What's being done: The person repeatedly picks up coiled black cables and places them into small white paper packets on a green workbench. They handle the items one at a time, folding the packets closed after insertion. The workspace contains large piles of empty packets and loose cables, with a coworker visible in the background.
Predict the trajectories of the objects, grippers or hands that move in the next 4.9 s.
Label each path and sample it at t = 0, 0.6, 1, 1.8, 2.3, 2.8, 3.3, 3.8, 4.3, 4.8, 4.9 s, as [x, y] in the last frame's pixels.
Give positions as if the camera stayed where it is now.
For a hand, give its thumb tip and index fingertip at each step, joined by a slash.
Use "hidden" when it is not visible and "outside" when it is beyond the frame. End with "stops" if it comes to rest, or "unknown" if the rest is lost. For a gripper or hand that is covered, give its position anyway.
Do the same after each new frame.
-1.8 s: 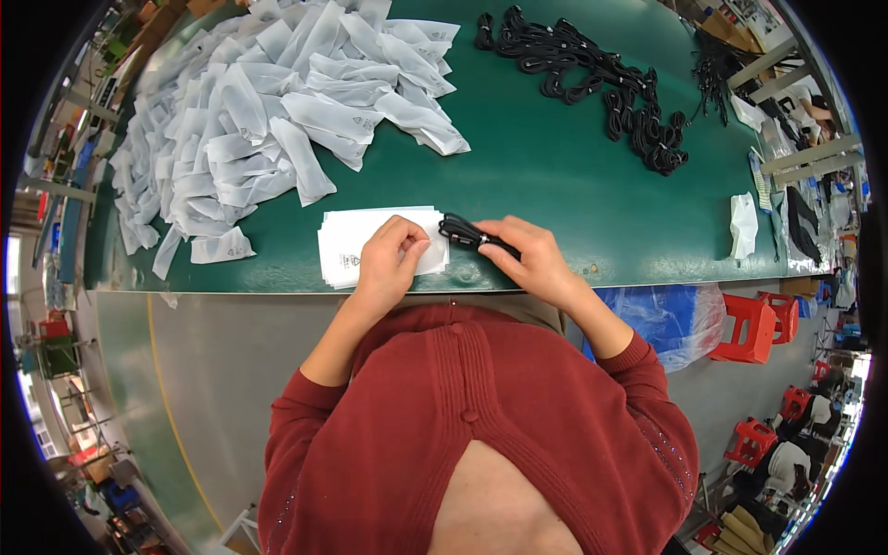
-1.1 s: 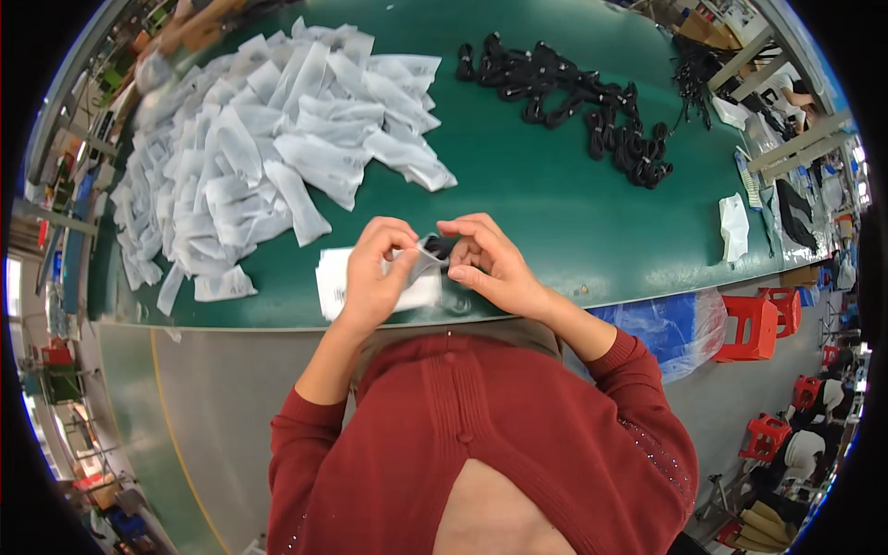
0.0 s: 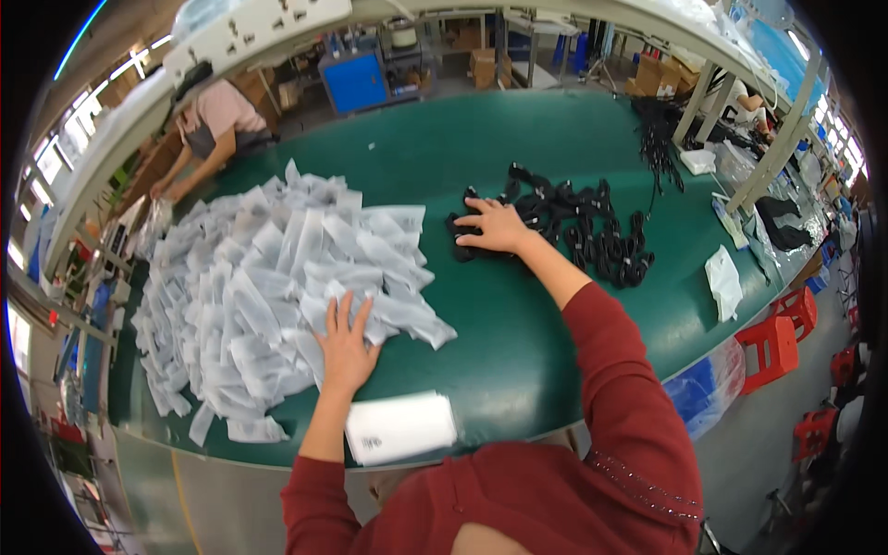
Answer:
coiled black cable: hidden hidden [490, 346] [477, 407] [469, 415] [459, 423] [458, 419] hidden hidden hidden hidden
coiled black cable: hidden hidden [480, 396] [480, 396] [480, 396] [480, 396] [480, 396] [488, 339] [460, 402] [463, 443] [468, 440]
bunch of black cables: [488, 230] [538, 281] [543, 298] stops
white paper packet: [401, 427] [401, 427] [401, 427] [400, 428] [398, 427] [399, 426] [405, 431] [332, 327] [331, 318] stops
left hand: [379, 344]/[369, 303] [425, 408]/[418, 395] [440, 414]/[434, 412] [434, 423]/[431, 421] [422, 424]/[416, 424] [420, 422]/[415, 419] [429, 422]/[424, 421] [284, 329]/[285, 313] [432, 422]/[428, 418] [436, 426]/[432, 424] [440, 429]/[436, 427]
right hand: [460, 245]/[459, 223] [508, 328]/[521, 313] [509, 349]/[505, 339] [503, 413]/[492, 401] [494, 423]/[482, 408] [488, 425]/[470, 413] [458, 424]/[455, 407] [487, 330]/[493, 306] [487, 383]/[478, 374] [479, 412]/[471, 409] [479, 407]/[470, 415]

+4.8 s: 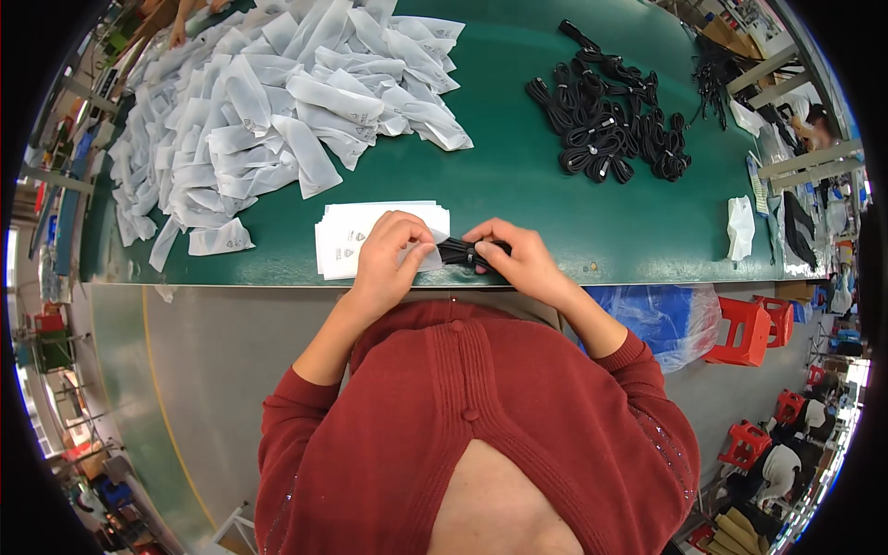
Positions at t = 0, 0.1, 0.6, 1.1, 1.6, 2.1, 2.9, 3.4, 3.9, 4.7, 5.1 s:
coiled black cable: [468, 254] [475, 252] [459, 227] hidden hidden hidden hidden hidden hidden hidden hidden
coiled black cable: hidden [578, 158] [578, 158] [575, 149] [515, 179] [471, 233] [473, 230] hidden hidden hidden hidden
coiled black cable: hidden hidden hidden hidden [601, 162] [601, 162] [601, 162] [601, 162] [593, 156] [466, 252] [462, 239]
white paper packet: [388, 247] [397, 242] [414, 234] [345, 94] [354, 134] stops
white paper packet: hidden hidden hidden [383, 241] [383, 241] [383, 243] [413, 238] [437, 147] [332, 110] stops
left hand: [427, 246]/[424, 242] [431, 249]/[428, 244] [428, 213]/[420, 211] [270, 81]/[260, 68] [431, 245]/[425, 239] [425, 240]/[422, 236] [435, 221]/[430, 218] [418, 113]/[421, 117] [390, 197]/[388, 182] [424, 243]/[420, 240] [429, 235]/[426, 232]
right hand: [480, 241]/[470, 237] [480, 235]/[467, 243] [451, 245]/[451, 213] [581, 148]/[572, 119] [525, 194]/[520, 170] [477, 245]/[464, 211] [457, 234]/[454, 208] [466, 168]/[459, 134] [570, 154]/[587, 148] [483, 257]/[471, 239] [459, 248]/[450, 223]

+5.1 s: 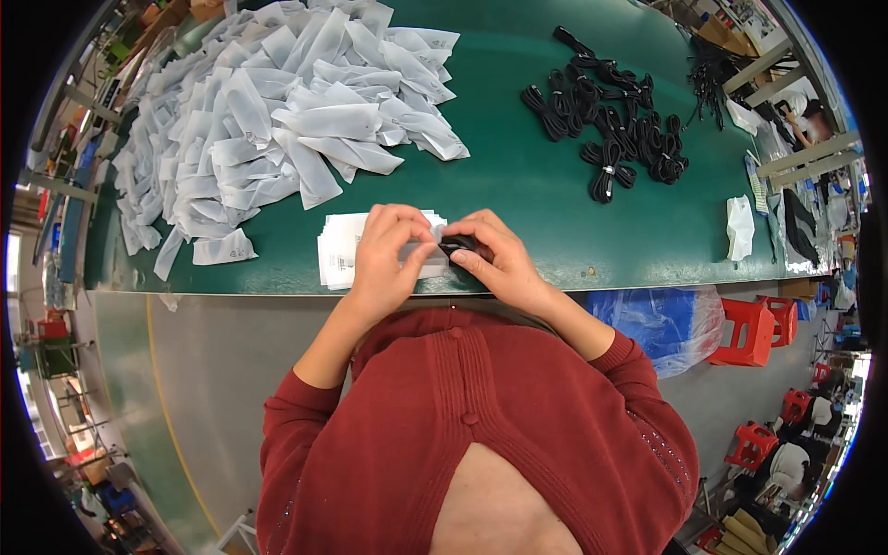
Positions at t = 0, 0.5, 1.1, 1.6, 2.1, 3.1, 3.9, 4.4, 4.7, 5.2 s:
coiled black cable: [604, 182] [604, 182] [481, 236] [473, 261] hidden hidden hidden hidden hidden hidden
coiled black cable: [609, 164] [609, 164] [609, 164] [609, 164] [600, 158] [471, 243] [459, 252] hidden hidden hidden
white paper packet: [395, 251] [328, 119] [358, 161] stops
white paper packet: hidden [387, 248] [385, 252] [397, 259] [352, 126] hidden hidden hidden hidden hidden
white paper packet: hidden hidden hidden hidden [385, 248] [386, 252] [399, 253] [425, 169] [427, 166] [319, 99]
left hand: [428, 244]/[424, 240] [352, 165]/[349, 147] [420, 246]/[415, 244] [436, 259]/[433, 255] [304, 100]/[312, 95] [421, 248]/[418, 246] [431, 244]/[424, 239] [416, 169]/[415, 172] [416, 129]/[420, 136] [413, 228]/[407, 208]
right hand: [456, 255]/[447, 232] [593, 182]/[612, 171] [503, 245]/[502, 231] [479, 250]/[471, 246] [589, 168]/[596, 145] [495, 257]/[482, 235] [456, 258]/[460, 235] [434, 207]/[429, 186] [440, 157]/[438, 146] [541, 124]/[553, 117]

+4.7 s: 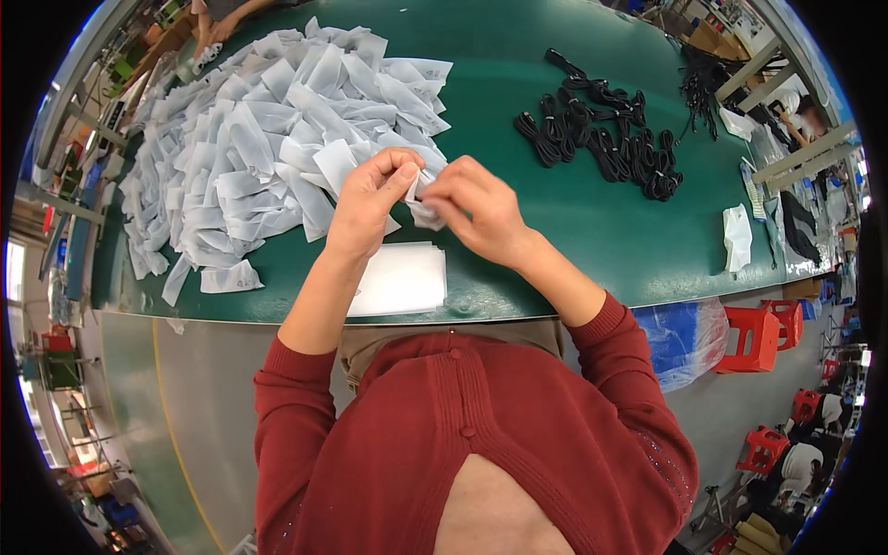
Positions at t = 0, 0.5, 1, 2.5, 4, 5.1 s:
coiled black cable: [536, 140] [532, 137] [475, 239] [455, 281] hidden hidden
coiled black cable: hidden hidden [522, 170] [522, 170] [530, 165] [471, 271]
white paper packet: [423, 198] [318, 134] [318, 134] [318, 134] hidden hidden
white paper packet: [394, 279] [394, 279] [387, 283] [394, 282] [329, 125] [322, 125]
left hand: [411, 165]/[415, 171] [411, 259]/[405, 240] [417, 277]/[414, 274] [417, 265]/[415, 264] [293, 99]/[300, 94] [424, 279]/[422, 275]
right hand: [434, 192]/[431, 182] [535, 149]/[546, 142] [497, 244]/[496, 237] [475, 297]/[468, 281] [508, 174]/[528, 161] [484, 283]/[471, 258]

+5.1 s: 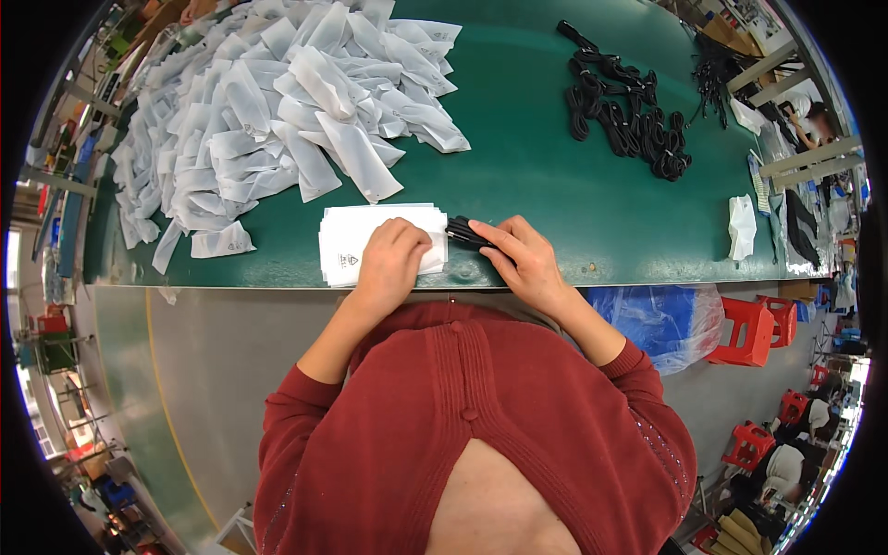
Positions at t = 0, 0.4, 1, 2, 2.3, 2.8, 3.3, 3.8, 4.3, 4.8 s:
coiled black cable: [475, 236] [458, 249] [470, 272] hidden hidden hidden hidden hidden hidden hidden
coiled black cable: [577, 114] [577, 114] [577, 114] [577, 114] [585, 106] [510, 182] [464, 248] [465, 244] hidden hidden
coiled black cable: hidden hidden hidden hidden hidden [616, 129] [616, 129] [616, 129] [615, 129] [533, 186]
white paper packet: [384, 246] [385, 247] [396, 261] [435, 186] [351, 80] hidden hidden hidden hidden hidden
white paper packet: hidden hidden hidden [400, 240] [400, 240] [386, 246] [389, 248] [415, 243] [364, 90] [404, 122]
left hand: [423, 243]/[422, 239] [417, 243]/[414, 239] [429, 254]/[427, 253] [410, 149]/[421, 151] [338, 119]/[331, 99] [427, 245]/[424, 243] [425, 236]/[420, 235] [440, 237]/[434, 231] [327, 115]/[330, 94] [414, 245]/[411, 233]
right hand: [486, 249]/[474, 222] [474, 261]/[455, 239] [469, 248]/[462, 265] [454, 198]/[461, 177] [559, 118]/[579, 104] [530, 189]/[523, 178] [495, 259]/[478, 242] [463, 240]/[461, 225] [603, 140]/[621, 128] [551, 192]/[537, 191]

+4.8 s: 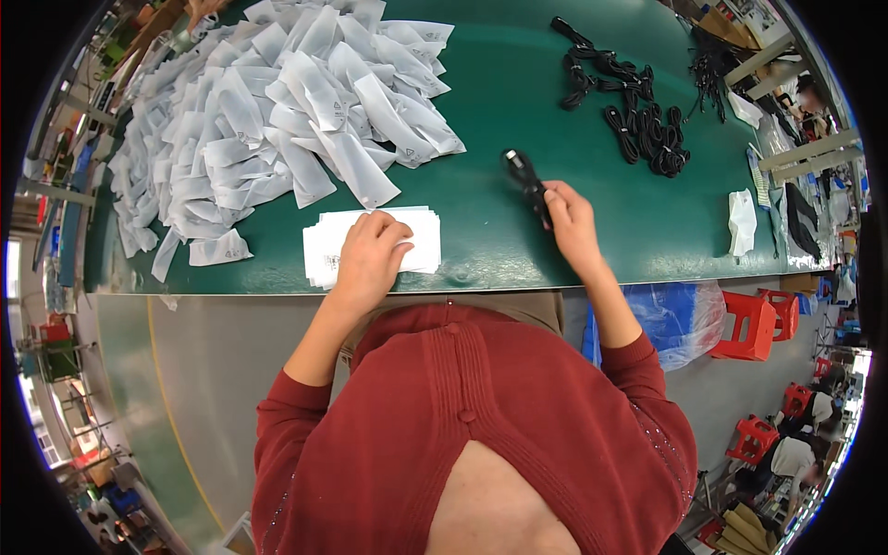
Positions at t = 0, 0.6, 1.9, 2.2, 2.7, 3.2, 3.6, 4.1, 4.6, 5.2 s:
coiled black cable: [529, 186] [450, 242] hidden hidden hidden hidden hidden hidden hidden hidden
coiled black cable: [620, 135] [620, 135] hidden [613, 139] [466, 235] [469, 240] [467, 244] [459, 255] stops
white paper packet: [375, 247] [377, 250] [334, 93] [366, 70] stops
left hand: [410, 248]/[407, 236] [412, 241]/[408, 239] [263, 81]/[264, 64] [418, 241]/[412, 226] [411, 241]/[407, 237] [419, 249]/[417, 245] [412, 247]/[408, 245] stops
right hand: [547, 191]/[534, 191] [477, 258]/[466, 233] [583, 129]/[597, 110] [609, 147]/[618, 136] [483, 245]/[481, 228] [481, 250]/[481, 232] [480, 253]/[479, 237] [473, 261]/[471, 247] stops

